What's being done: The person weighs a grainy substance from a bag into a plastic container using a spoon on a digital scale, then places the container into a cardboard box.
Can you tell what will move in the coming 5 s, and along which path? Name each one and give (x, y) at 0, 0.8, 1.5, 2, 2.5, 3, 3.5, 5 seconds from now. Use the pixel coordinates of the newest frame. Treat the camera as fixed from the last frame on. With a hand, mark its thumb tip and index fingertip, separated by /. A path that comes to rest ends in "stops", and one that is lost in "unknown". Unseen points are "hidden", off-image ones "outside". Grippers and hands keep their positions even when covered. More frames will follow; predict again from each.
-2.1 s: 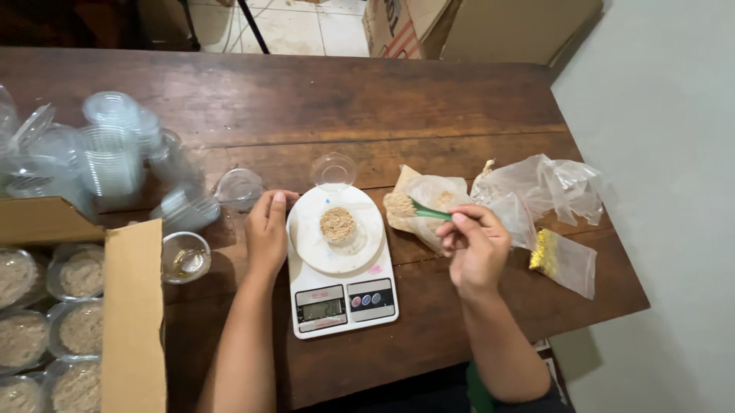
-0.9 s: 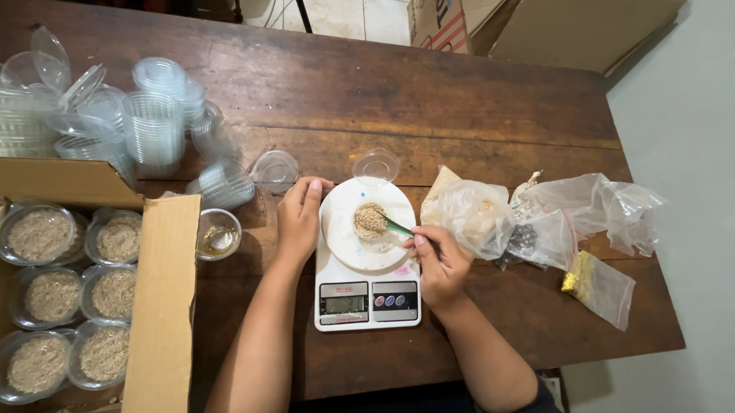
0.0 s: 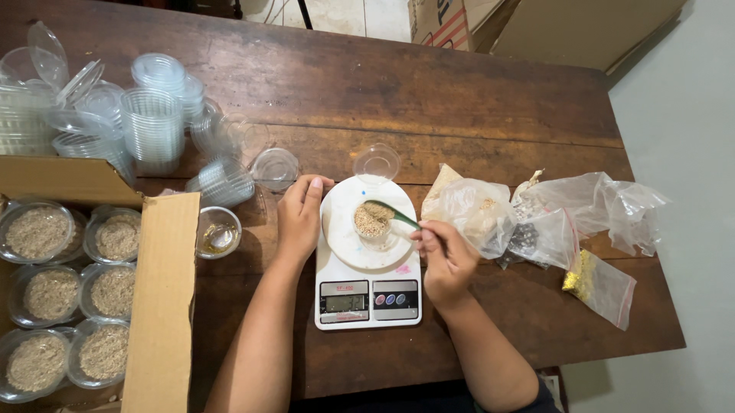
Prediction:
green plastic spoon: (395, 213) (388, 223) (392, 211) (393, 220) (395, 226) (400, 225) (396, 222) (523, 243)
right hand: (426, 228)/(419, 227) (420, 237)/(409, 239) (429, 226)/(415, 228) (432, 232)/(416, 235) (438, 238)/(420, 239) (446, 239)/(428, 238) (438, 239)/(419, 237) (559, 265)/(557, 262)

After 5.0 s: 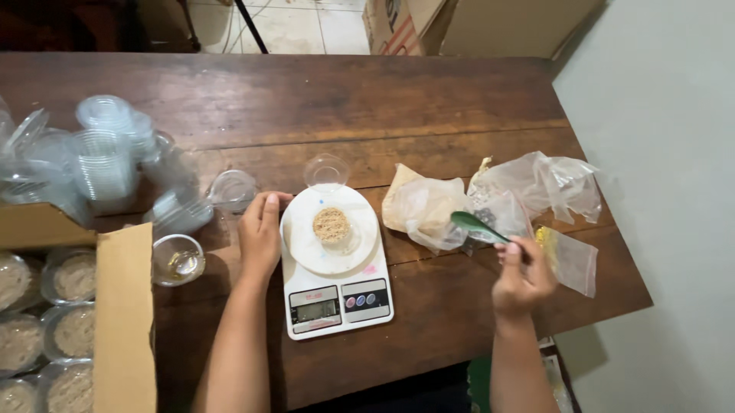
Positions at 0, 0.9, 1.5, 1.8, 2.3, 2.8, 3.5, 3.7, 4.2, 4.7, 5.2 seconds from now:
green plastic spoon: (481, 226) (437, 211) (445, 211) (451, 218) (464, 222) (364, 221) (351, 216) (350, 213) (354, 207) (349, 225) (340, 217)
right hand: (516, 241)/(514, 239) (446, 213)/(439, 213) (462, 213)/(456, 210) (476, 223)/(473, 218) (496, 226)/(492, 221) (395, 221)/(389, 217) (386, 224)/(378, 223) (385, 226)/(375, 224) (391, 226)/(376, 229) (390, 229)/(373, 233) (381, 223)/(362, 226)

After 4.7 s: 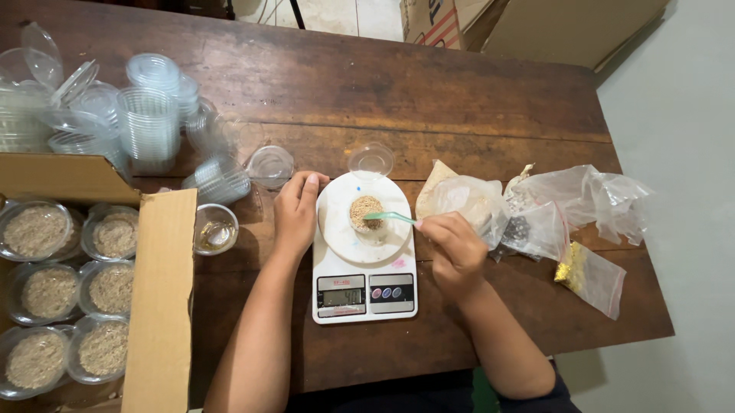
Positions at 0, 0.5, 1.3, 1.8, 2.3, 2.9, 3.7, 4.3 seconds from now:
green plastic spoon: (389, 216) (382, 207) (387, 222) (386, 205) (428, 209) (485, 216) (478, 221) (473, 225)
left hand: (311, 174)/(325, 179) (312, 174)/(325, 179) (312, 174)/(326, 178) (312, 173)/(326, 178) (311, 173)/(326, 179) (312, 176)/(328, 180) (372, 233)/(342, 173) (370, 229)/(344, 158)
right hand: (432, 225)/(415, 227) (425, 218)/(406, 219) (433, 234)/(411, 234) (424, 224)/(406, 222) (469, 230)/(461, 230) (503, 235)/(494, 231) (451, 214)/(446, 202) (373, 195)/(372, 179)

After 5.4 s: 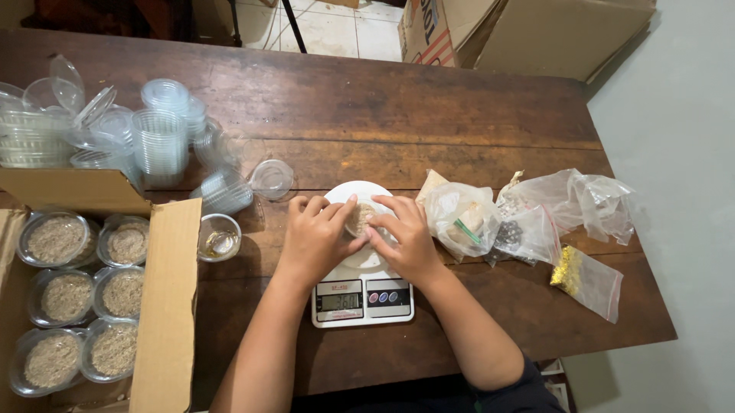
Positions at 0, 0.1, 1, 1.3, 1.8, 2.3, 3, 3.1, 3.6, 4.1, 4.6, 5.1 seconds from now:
clear plastic cup with hinged lid: (362, 221) (361, 221) (371, 217) (368, 225) (373, 237) (371, 233) (362, 222) (359, 218) (359, 224) (219, 357) (60, 286) (121, 231)
left hand: (364, 236)/(357, 200) (364, 236)/(357, 200) (372, 235)/(356, 187) (354, 223)/(357, 209) (365, 226)/(366, 219) (357, 215)/(356, 220) (377, 240)/(366, 207) (372, 235)/(360, 204) (370, 244)/(351, 200) (254, 392)/(212, 344) (84, 305)/(53, 281) (145, 250)/(113, 230)
right hand: (368, 230)/(369, 224) (366, 230)/(369, 224) (375, 229)/(379, 197) (376, 232)/(371, 201) (382, 224)/(376, 218) (361, 242)/(368, 216) (429, 234)/(421, 219) (432, 254)/(427, 240) (436, 284)/(430, 275) (437, 282)/(430, 274) (435, 276)/(429, 267) (434, 275)/(428, 268)

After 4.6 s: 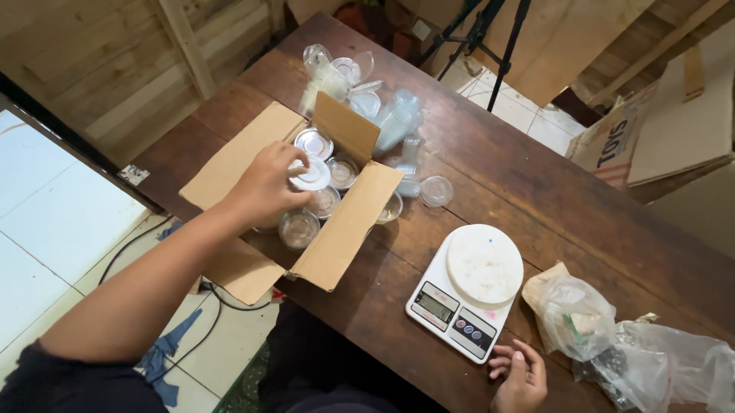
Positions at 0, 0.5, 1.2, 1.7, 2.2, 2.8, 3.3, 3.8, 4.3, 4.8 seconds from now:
clear plastic cup with hinged lid: (308, 174) (344, 166) stops
clear plastic cup with hinged lid: hidden hidden hidden hidden hidden hidden hidden (426, 197) (435, 196) (497, 232)
left hand: (310, 193)/(307, 170) (346, 186)/(341, 162) (345, 188)/(335, 171) (439, 274)/(449, 254) (464, 227)/(469, 222) (417, 204)/(425, 177) (412, 210)/(420, 180) (414, 211)/(418, 183) (431, 211)/(427, 180) (485, 251)/(486, 216)
right hand: (519, 352)/(517, 342) (518, 351)/(514, 342) (515, 350)/(510, 344) (512, 352)/(507, 343) (521, 351)/(516, 342) (421, 198)/(425, 185) (417, 197)/(417, 191) (427, 199)/(429, 193) (440, 202)/(435, 198) (495, 250)/(489, 248)

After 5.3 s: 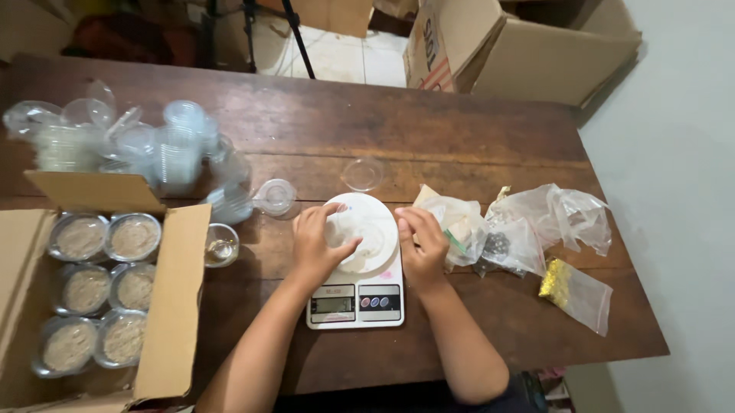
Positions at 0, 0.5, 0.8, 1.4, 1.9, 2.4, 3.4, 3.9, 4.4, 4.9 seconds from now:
green plastic spoon: (454, 241) (454, 241) (454, 242) (453, 234) (461, 204) (464, 212) (471, 221) (466, 228) (466, 231) (475, 243)
right hand: (403, 219)/(396, 213) (496, 220)/(489, 218) (458, 252)/(469, 234) (455, 244)/(450, 237) (459, 213)/(458, 215) (480, 220)/(468, 219) (485, 228)/(479, 228) (480, 225)/(473, 227) (483, 230)/(475, 229) (497, 244)/(491, 242)

